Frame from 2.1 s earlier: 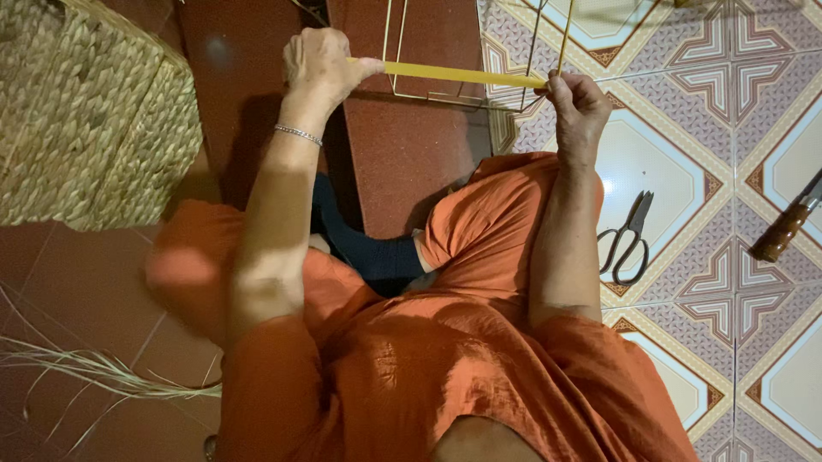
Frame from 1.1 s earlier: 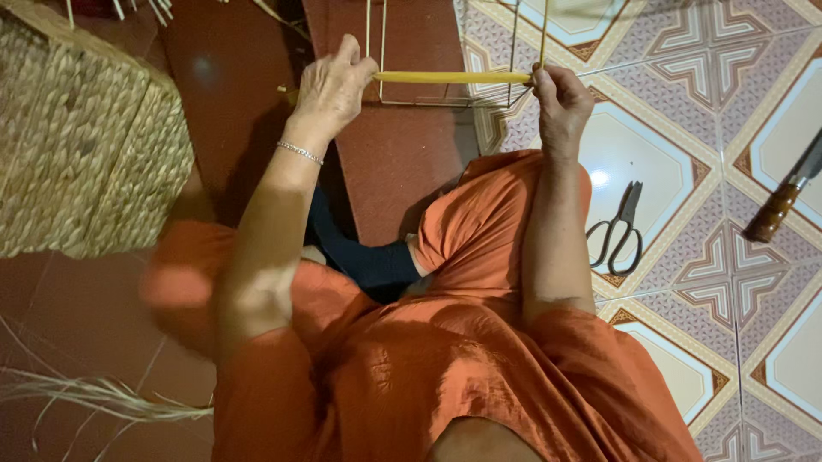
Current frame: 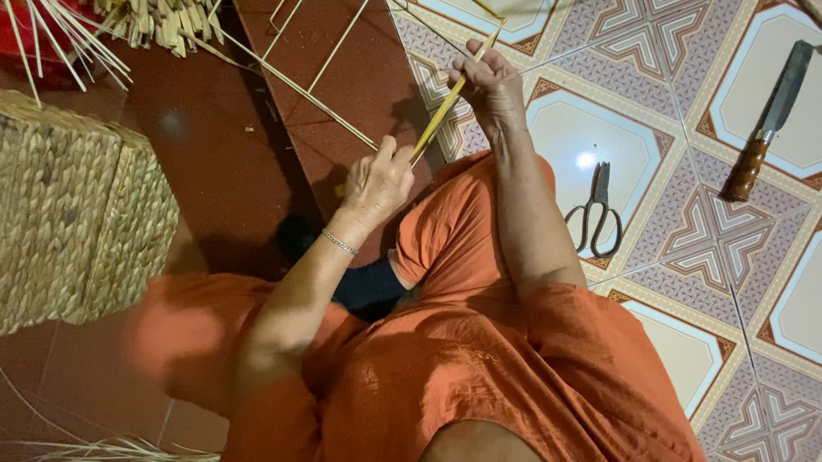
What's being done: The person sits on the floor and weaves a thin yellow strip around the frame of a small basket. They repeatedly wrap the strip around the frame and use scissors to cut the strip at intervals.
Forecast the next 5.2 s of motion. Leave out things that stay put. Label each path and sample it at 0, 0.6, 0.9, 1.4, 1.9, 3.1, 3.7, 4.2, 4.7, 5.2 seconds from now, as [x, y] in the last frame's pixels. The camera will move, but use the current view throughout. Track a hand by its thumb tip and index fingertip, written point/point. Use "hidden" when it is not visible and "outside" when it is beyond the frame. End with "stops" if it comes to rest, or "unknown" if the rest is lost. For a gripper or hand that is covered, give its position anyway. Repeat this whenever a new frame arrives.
gold wire basket frame: [379, 51] [380, 52] [379, 52] [374, 58] [375, 56] [373, 54] [370, 71] [378, 59] [392, 48] [427, 42]
roll of yellow tape: [362, 186] [375, 180] [382, 177] [392, 171] [396, 170] [400, 169] [397, 174] [385, 139] [403, 114] [364, 100]
left hand: [406, 164]/[408, 151] [412, 161]/[404, 167] [414, 159]/[402, 165] [411, 157]/[402, 160] [412, 148]/[403, 153] [414, 145]/[402, 143] [399, 191]/[391, 197] [405, 169]/[390, 161] [427, 132]/[410, 127] [364, 85]/[360, 97]
right hand: [467, 61]/[470, 43] [490, 44]/[483, 39] [495, 34]/[489, 38] [466, 64]/[455, 74] [446, 107]/[441, 115] [418, 128]/[412, 143] [436, 96]/[427, 113] [455, 80]/[443, 95] [483, 96]/[484, 78] [533, 81]/[535, 64]

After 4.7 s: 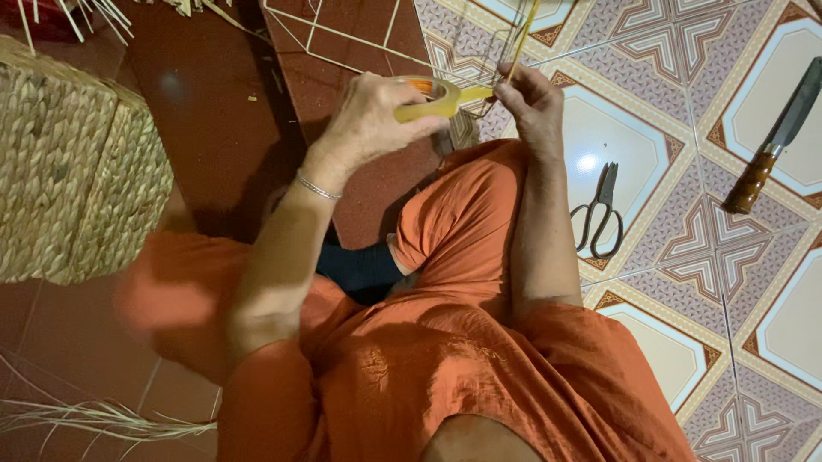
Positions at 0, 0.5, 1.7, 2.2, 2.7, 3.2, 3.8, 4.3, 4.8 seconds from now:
gold wire basket frame: [411, 28] [447, 26] [465, 18] [456, 9] [432, 29] [427, 34] stops
roll of yellow tape: [419, 99] [378, 81] [289, 32] [327, 122] [378, 174] [365, 184] [363, 182] [359, 180] [352, 177]
left hand: [442, 120]/[424, 113] [380, 65]/[375, 77] [330, 32]/[308, 21] [353, 96]/[345, 99] [404, 161]/[391, 167] [399, 157]/[398, 157] [407, 156]/[398, 163] [405, 159]/[395, 166] [400, 152]/[388, 162]
right hand: [500, 88]/[503, 68] [552, 77]/[557, 60] [567, 68]/[573, 50] [597, 30]/[620, 19] [561, 18]/[565, 22] [526, 41]/[531, 42] [514, 50]/[509, 63] [539, 29]/[525, 32] [531, 23]/[519, 22]

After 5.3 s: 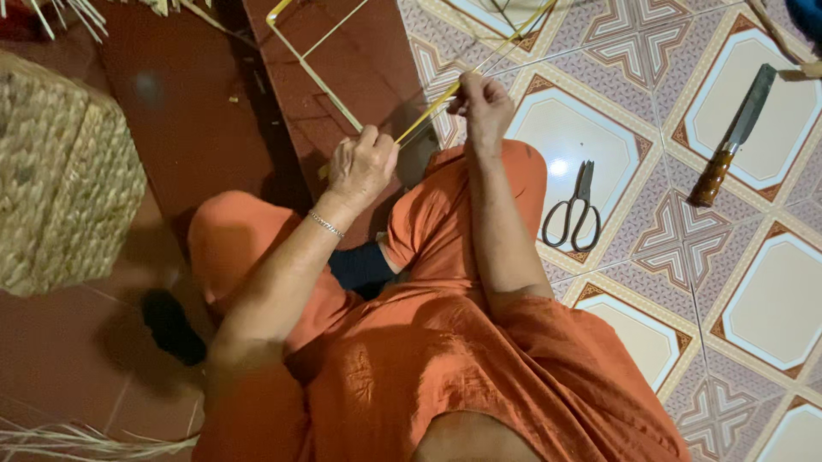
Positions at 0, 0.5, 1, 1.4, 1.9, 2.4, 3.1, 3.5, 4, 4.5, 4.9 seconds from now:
gold wire basket frame: [401, 38] [389, 57] [371, 50] [375, 46] [385, 46] [384, 51] [393, 39] [426, 39] [438, 44] [450, 45] [449, 45]
roll of yellow tape: [344, 167] [353, 162] [334, 154] [348, 148] [370, 145] [393, 154] [374, 118] [353, 129] [324, 97] [302, 67] [296, 62]
left hand: [393, 143]/[380, 154] [398, 133]/[391, 137] [374, 120]/[371, 125] [385, 124]/[372, 130] [383, 151]/[359, 100] [392, 163]/[396, 160] [390, 137]/[371, 136] [369, 124]/[366, 129] [355, 94]/[349, 92] [353, 70]/[321, 72] [356, 62]/[340, 43]
right hand: [469, 74]/[463, 85] [469, 60]/[460, 61] [419, 78]/[437, 45] [394, 109]/[385, 111] [408, 96]/[395, 106] [429, 77]/[412, 91] [429, 97]/[430, 80] [485, 85]/[485, 66] [493, 100]/[497, 76] [506, 98]/[507, 83] [502, 99]/[505, 82]

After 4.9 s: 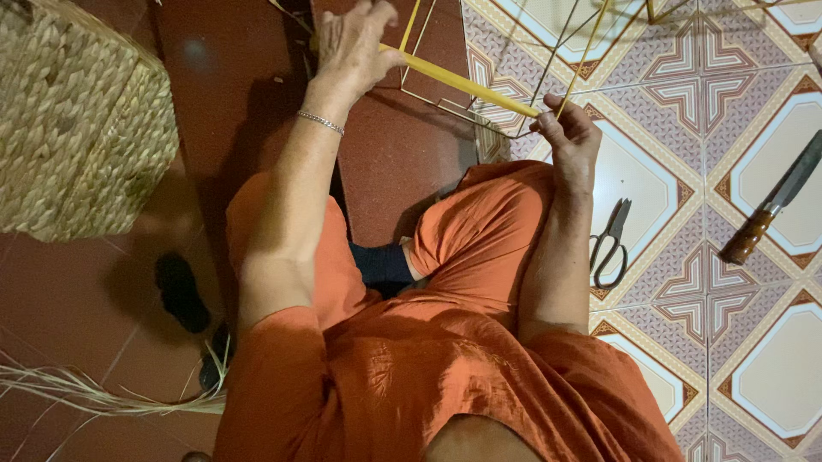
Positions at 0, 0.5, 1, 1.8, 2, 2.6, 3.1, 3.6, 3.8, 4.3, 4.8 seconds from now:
gold wire basket frame: [498, 54] [499, 44] [442, 32] [444, 32] [441, 36] [444, 50] [449, 50] stops
roll of yellow tape: [344, 46] [361, 66] [364, 158] [371, 154] [370, 154] [367, 156] [370, 153] [369, 153] [369, 154] [389, 148] [394, 151]
left hand: [403, 55]/[391, 34] [400, 62]/[407, 66] [421, 134]/[405, 139] [425, 130]/[415, 134] [425, 130]/[411, 133] [420, 130]/[411, 133] [421, 129]/[411, 132] [418, 129]/[413, 124] [417, 125]/[412, 123] [400, 157]/[385, 97] [397, 147]/[398, 160]
right hand: [542, 116]/[547, 100] [555, 101]/[573, 82] [526, 73]/[532, 76] [535, 62]/[530, 74] [547, 60]/[541, 69] [474, 102]/[463, 114] [470, 100]/[460, 98] [445, 106]/[428, 105] [446, 105]/[422, 111] [416, 124]/[421, 121] [411, 119]/[423, 115]

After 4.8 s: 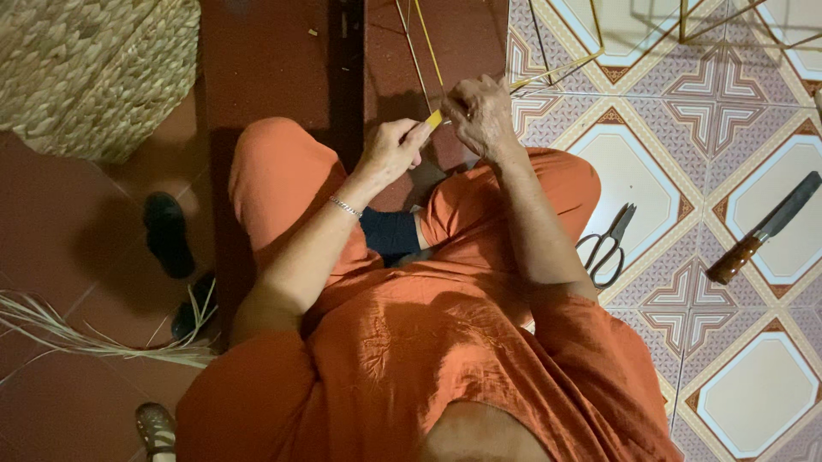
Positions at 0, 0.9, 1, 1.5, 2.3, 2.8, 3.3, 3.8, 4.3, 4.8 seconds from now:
gold wire basket frame: [498, 36] [477, 9] [479, 14] [499, 22] [493, 28] [495, 29] [492, 26] [460, 4] outside outside
roll of yellow tape: [421, 131] [445, 54] [453, 58] [464, 51] [372, 22] [366, 38] [358, 35] [403, 111] [462, 128] [477, 130]
left hand: [426, 127]/[423, 142] [414, 28]/[423, 64] [428, 24]/[432, 60] [473, 27]/[465, 37] [414, 35]/[385, 30] [437, 55]/[420, 48] [417, 32]/[416, 39] [477, 106]/[461, 112] [514, 113]/[495, 110] [505, 102]/[524, 68]
right hand: [444, 102]/[456, 100] outside/[539, 28] [551, 25]/[545, 53] [542, 66]/[538, 81] [537, 68]/[536, 79] [539, 67]/[535, 78] [521, 62]/[536, 69] [567, 53]/[594, 22] [561, 45]/[537, 48] [535, 60]/[516, 73]

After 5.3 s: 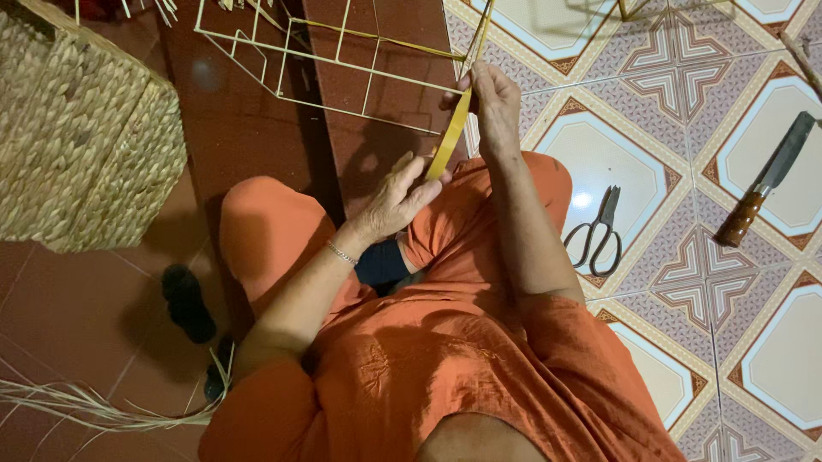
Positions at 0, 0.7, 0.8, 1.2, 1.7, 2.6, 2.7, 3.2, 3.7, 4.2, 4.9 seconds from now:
gold wire basket frame: [349, 54] [361, 48] [378, 53] [400, 59] [427, 56] [438, 54] [440, 54] [441, 55] [435, 53] [453, 50] [445, 59]
roll of yellow tape: [443, 154] [437, 112] [434, 106] [384, 93] [289, 98] [236, 81] [235, 80] [235, 79] [246, 98] [283, 139] [303, 144]
left hand: [441, 184]/[440, 174] [449, 134]/[438, 116] [449, 117]/[442, 108] [384, 70]/[376, 88] [272, 74]/[273, 86] [285, 78]/[258, 80] [282, 78]/[261, 69] [276, 74]/[267, 68] [286, 75]/[301, 76] [358, 129]/[347, 135] [385, 143]/[372, 133]
right hand: [482, 63]/[465, 86] [495, 89]/[491, 87] [518, 82]/[512, 83] [534, 83]/[530, 89] [569, 77]/[564, 84] [574, 81]/[567, 88] [573, 81]/[566, 89] [575, 80]/[567, 88] [573, 78]/[570, 80] [611, 30]/[603, 44] [496, 59]/[504, 54]

